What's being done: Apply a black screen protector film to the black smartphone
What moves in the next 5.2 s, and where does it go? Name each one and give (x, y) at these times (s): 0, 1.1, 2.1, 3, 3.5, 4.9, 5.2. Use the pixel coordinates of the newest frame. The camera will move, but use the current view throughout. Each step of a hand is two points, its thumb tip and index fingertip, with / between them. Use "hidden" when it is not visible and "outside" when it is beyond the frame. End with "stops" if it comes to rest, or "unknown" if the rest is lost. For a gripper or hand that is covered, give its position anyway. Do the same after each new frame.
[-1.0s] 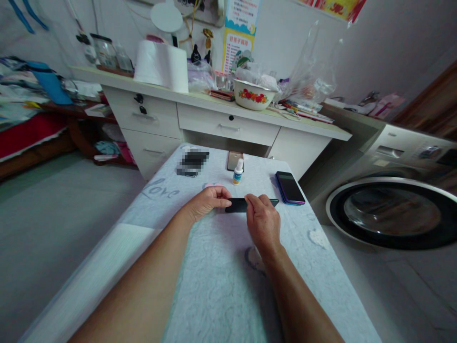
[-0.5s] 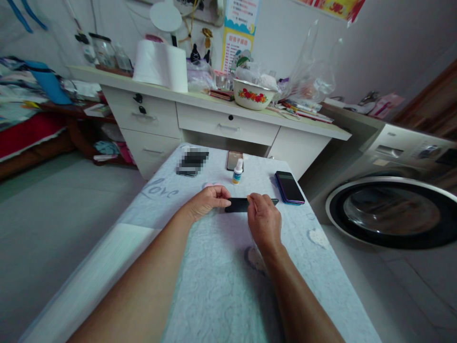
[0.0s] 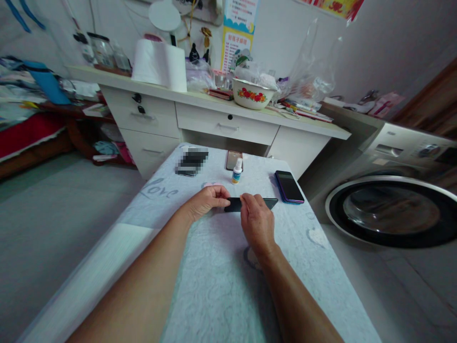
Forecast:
right hand: (244, 201)/(240, 199) (247, 200)/(244, 198) (247, 200)/(244, 197) (254, 199)/(250, 199) (263, 197)/(259, 199) (278, 194)/(275, 197) (279, 197)/(275, 199)

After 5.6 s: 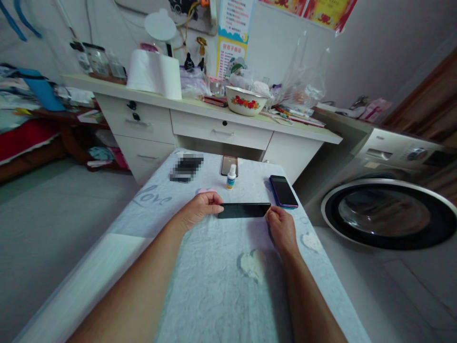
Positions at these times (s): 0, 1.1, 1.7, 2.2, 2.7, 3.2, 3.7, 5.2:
black smartphone: (243, 211) (252, 203) (247, 205) (242, 206) (243, 204) stops
left hand: (224, 210)/(220, 206) (230, 205)/(230, 202) (226, 211)/(230, 210) (242, 214)/(240, 202) (239, 211)/(242, 207) stops
right hand: (271, 210)/(265, 212) (284, 204)/(280, 198) (270, 207)/(266, 199) (259, 211)/(253, 204) (256, 211)/(251, 203) (249, 214)/(241, 208) (260, 210)/(254, 204) (261, 209)/(256, 205)

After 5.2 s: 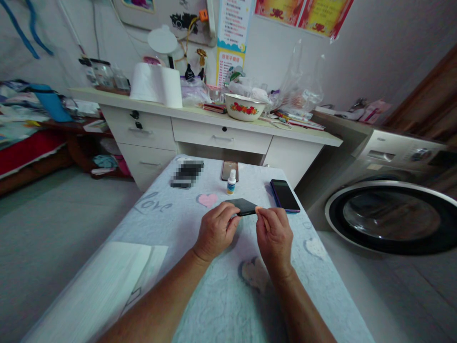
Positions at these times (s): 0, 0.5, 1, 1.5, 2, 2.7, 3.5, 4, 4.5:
right hand: (261, 215)/(257, 210) (251, 218)/(245, 213) (248, 220)/(241, 214) (263, 214)/(258, 209) (258, 216)/(252, 211) (257, 217)/(250, 210) (259, 216)/(253, 211) (250, 220)/(244, 214) (263, 213)/(258, 209)

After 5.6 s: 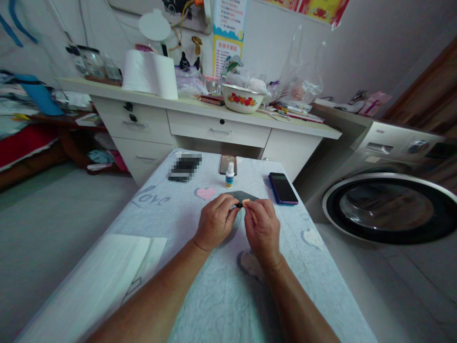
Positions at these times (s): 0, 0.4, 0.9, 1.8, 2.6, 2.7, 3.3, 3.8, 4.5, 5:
right hand: (249, 209)/(243, 203) (257, 204)/(252, 200) (256, 205)/(252, 200) (256, 205)/(250, 201) (254, 206)/(249, 202) (254, 206)/(249, 202) (251, 207)/(246, 204) (254, 205)/(250, 203) (245, 210)/(238, 205) (257, 204)/(252, 201)

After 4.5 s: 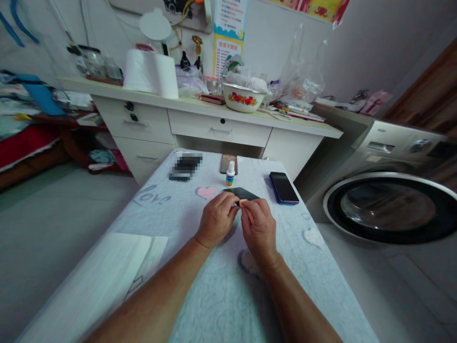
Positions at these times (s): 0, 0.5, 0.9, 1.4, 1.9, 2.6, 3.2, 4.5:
black smartphone: (242, 194) (240, 195) (241, 195) (242, 195) (249, 203) (247, 201) (250, 199) (235, 206)
left hand: (238, 206)/(241, 202) (237, 206)/(238, 201) (236, 205)/(238, 200) (234, 203)/(237, 199) (236, 214)/(242, 211) (228, 218)/(230, 219) (233, 214)/(235, 215) (220, 209)/(224, 208)
right hand: (247, 209)/(240, 204) (258, 202)/(253, 200) (261, 199)/(260, 199) (263, 199)/(261, 197) unknown

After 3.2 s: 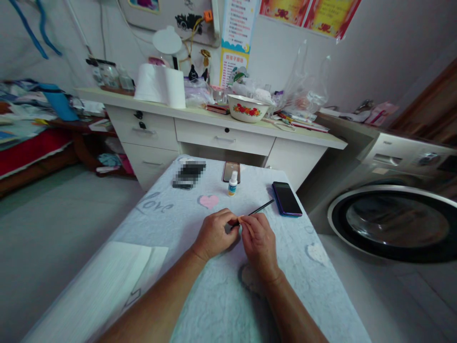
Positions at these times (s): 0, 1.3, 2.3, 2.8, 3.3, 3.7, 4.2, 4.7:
black smartphone: (252, 212) (238, 219) (239, 218) (239, 217) (239, 218) (235, 216) (238, 216) (239, 216)
left hand: (235, 226)/(237, 228) (221, 222)/(226, 220) (222, 222)/(225, 221) (221, 221)/(224, 220) stops
right hand: (245, 224)/(239, 219) (246, 218)/(240, 213) (251, 217)/(245, 212) (265, 211)/(262, 209) (253, 213)/(250, 210) (237, 219)/(231, 211) (240, 220)/(231, 212) (263, 212)/(258, 207)

